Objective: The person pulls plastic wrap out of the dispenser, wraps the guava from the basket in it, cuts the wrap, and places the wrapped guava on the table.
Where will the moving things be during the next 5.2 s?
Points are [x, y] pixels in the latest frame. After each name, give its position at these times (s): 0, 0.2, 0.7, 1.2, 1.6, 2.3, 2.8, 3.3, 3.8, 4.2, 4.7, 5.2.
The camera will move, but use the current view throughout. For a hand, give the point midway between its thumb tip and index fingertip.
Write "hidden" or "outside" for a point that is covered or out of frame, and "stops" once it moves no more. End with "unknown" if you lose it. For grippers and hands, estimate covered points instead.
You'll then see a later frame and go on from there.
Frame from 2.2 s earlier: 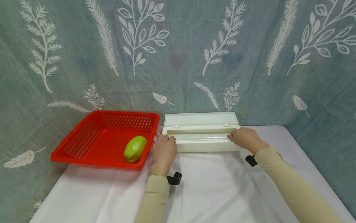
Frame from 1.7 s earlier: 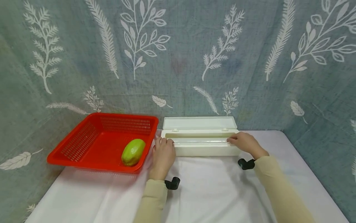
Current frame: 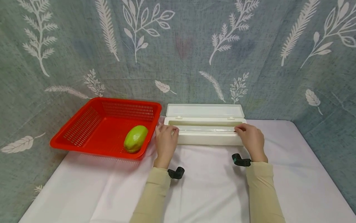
right hand: [229, 128] [229, 127] [229, 125] [231, 125] [231, 125] [234, 126] [237, 123] [235, 123] [236, 126] [231, 132] [233, 130] [235, 126]

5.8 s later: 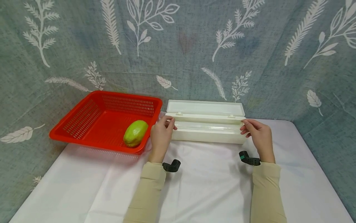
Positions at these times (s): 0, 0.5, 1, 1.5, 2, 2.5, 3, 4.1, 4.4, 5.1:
left hand: [168, 119] [168, 116] [167, 115] [167, 114] [166, 113] [166, 113] [167, 113] [167, 112] [166, 112] [164, 111]
right hand: [237, 120] [240, 117] [242, 116] [245, 115] [246, 114] [247, 113] [248, 112] [249, 112] [250, 111] [255, 110]

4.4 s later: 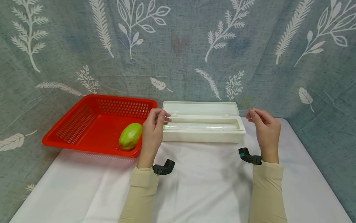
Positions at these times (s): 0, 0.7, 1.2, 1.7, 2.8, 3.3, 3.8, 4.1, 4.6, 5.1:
left hand: [160, 114] [158, 113] [156, 112] [155, 112] [151, 113] [148, 113] [147, 115] stops
right hand: [243, 110] [248, 109] [249, 109] [251, 109] [261, 109] [265, 111] [268, 113] [266, 114] [265, 116] [268, 117]

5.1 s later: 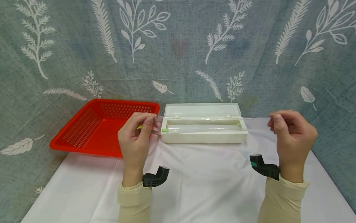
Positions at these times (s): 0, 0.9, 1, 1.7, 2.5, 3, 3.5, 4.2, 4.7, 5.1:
clear plastic wrap: [210, 124] [212, 135] [212, 137] [211, 158] [207, 176] [207, 174] stops
left hand: [149, 117] [150, 139] [149, 145] [152, 187] [158, 217] [159, 217] [160, 216] [161, 214] [161, 215] [160, 218]
right hand: [267, 115] [270, 125] [267, 129] [269, 166] [251, 201] [246, 210] [243, 215] [245, 215] stops

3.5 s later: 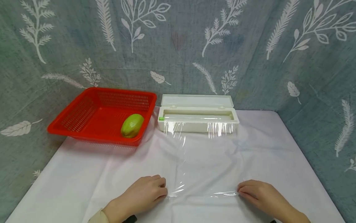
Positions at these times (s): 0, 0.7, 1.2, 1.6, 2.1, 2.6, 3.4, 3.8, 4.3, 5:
left hand: [158, 196] [159, 194] [158, 195] [157, 197] [152, 196] [151, 182] [141, 141] [127, 124] [128, 121] [130, 122]

